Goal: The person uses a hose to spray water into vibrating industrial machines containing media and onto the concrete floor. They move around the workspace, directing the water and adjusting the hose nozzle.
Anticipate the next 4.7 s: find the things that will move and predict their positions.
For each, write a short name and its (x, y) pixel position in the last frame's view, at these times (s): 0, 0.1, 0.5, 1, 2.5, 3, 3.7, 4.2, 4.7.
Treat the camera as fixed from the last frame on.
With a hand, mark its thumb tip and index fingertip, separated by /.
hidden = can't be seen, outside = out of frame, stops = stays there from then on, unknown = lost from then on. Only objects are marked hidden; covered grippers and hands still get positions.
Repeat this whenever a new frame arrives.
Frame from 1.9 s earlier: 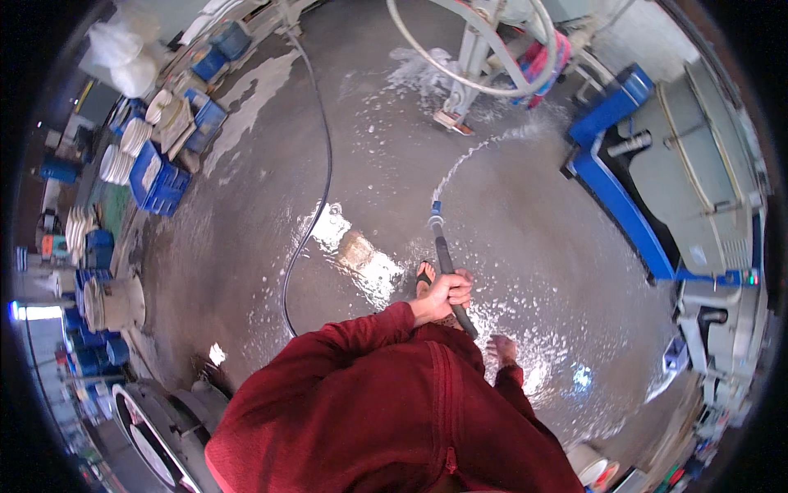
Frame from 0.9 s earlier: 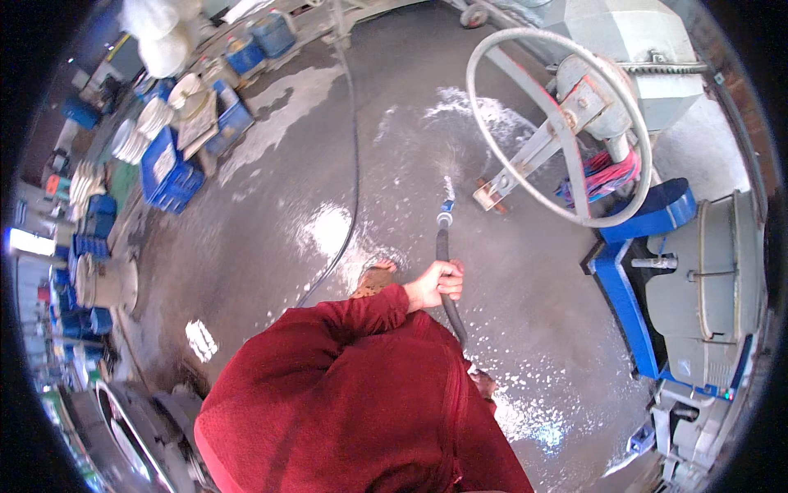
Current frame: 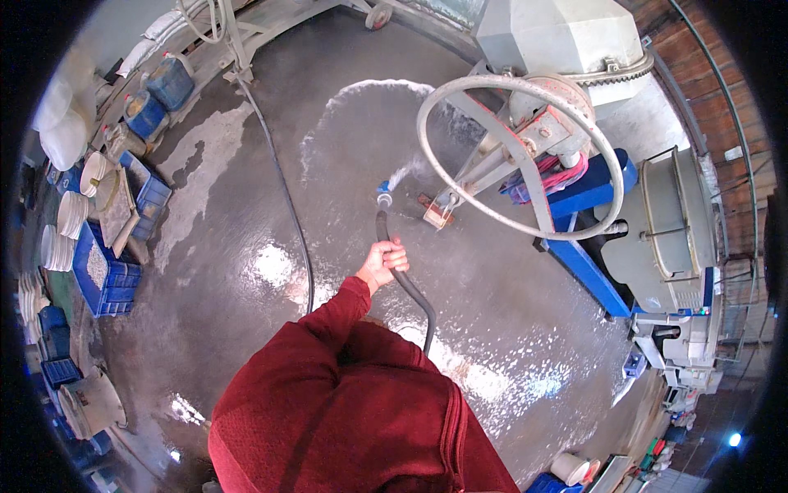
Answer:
black water hose with blue valve nozzle: (382, 228) (371, 229) (367, 206) (346, 269) (610, 476) outside outside outside outside
left hand: (396, 248)/(393, 245) (388, 246)/(383, 243) (381, 232)/(375, 229) (341, 242)/(338, 241) (634, 476)/(638, 477) outside outside outside outside
right hand: (443, 411)/(446, 408) (445, 410)/(445, 407) (442, 392)/(437, 389) (439, 386)/(430, 385) (314, 386)/(316, 382) (324, 383)/(327, 381) (229, 453)/(231, 456) outside outside

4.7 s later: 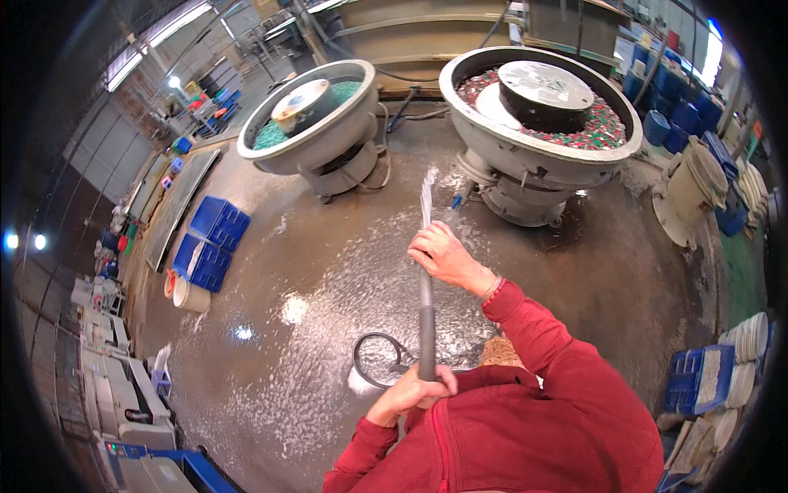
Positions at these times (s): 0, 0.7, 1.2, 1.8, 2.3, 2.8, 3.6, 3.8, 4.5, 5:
black water hose with blue valve nozzle: (427, 323) (514, 165) (491, 157) (474, 148) (485, 137) (492, 131) (497, 136) stops
left hand: (448, 395)/(451, 391) (541, 218)/(535, 206) (519, 199)/(520, 190) (482, 178)/(486, 173) (491, 152)/(485, 149) (511, 151)/(491, 140) (515, 155)/(494, 144) (509, 148)/(497, 147) (519, 154)/(498, 142) (521, 157)/(500, 143)
right hand: (415, 252)/(417, 247) (521, 129)/(512, 109) (494, 125)/(484, 110) (483, 122)/(478, 108) (488, 115)/(481, 101) (499, 108)/(491, 94) (503, 113)/(494, 97) (504, 114)/(495, 98) (506, 113)/(498, 98) (509, 112)/(502, 98)

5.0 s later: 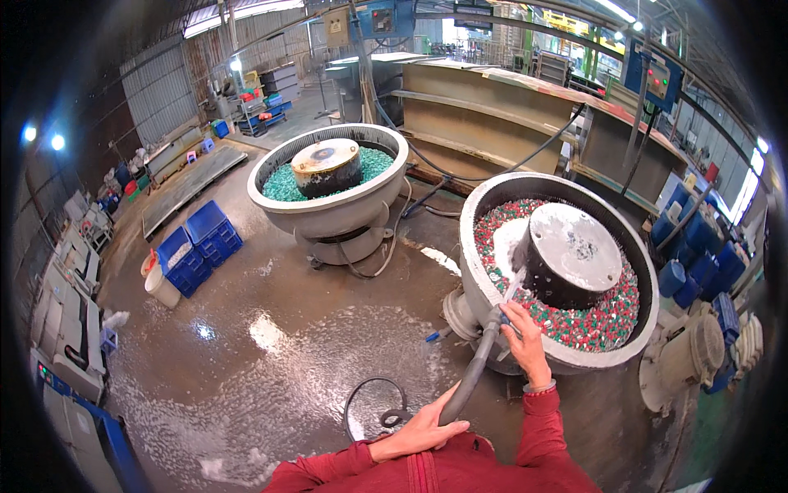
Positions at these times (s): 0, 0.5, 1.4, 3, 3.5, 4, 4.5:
black water hose with blue valve nozzle: (473, 372) (482, 368) (500, 371) (473, 375) (479, 379) (474, 372) (477, 369)
left hand: (470, 426)/(464, 383) (478, 422)/(471, 386) (505, 418)/(495, 389) (474, 425)/(465, 389) (478, 430)/(469, 391) (476, 426)/(467, 388) (476, 426)/(466, 383)
right hand: (504, 327)/(504, 307) (512, 327)/(514, 307) (523, 328)/(525, 308) (505, 324)/(505, 304) (511, 329)/(510, 308) (501, 321)/(502, 301) (503, 324)/(504, 304)

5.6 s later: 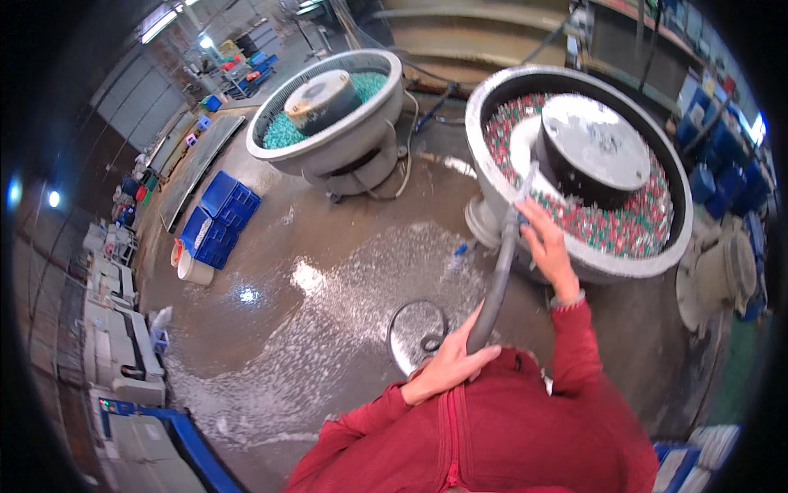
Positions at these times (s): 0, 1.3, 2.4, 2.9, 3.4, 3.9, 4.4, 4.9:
black water hose with blue valve nozzle: (497, 287) (492, 280) (494, 274) (486, 269) (482, 276) (475, 277) (512, 285) (487, 300)
left hand: (499, 351)/(486, 303) (496, 339)/(484, 300) (501, 329)/(487, 292) (488, 326)/(482, 305) (482, 335)/(475, 302) (480, 336)/(471, 299) (514, 340)/(494, 296) (511, 344)/(500, 317)
right hand: (526, 229)/(522, 206) (516, 226)/(515, 207) (516, 222)/(512, 201) (510, 221)/(507, 202) (510, 222)/(505, 204) (500, 219)/(496, 202) (508, 209)/(511, 200) (482, 253)/(484, 228)

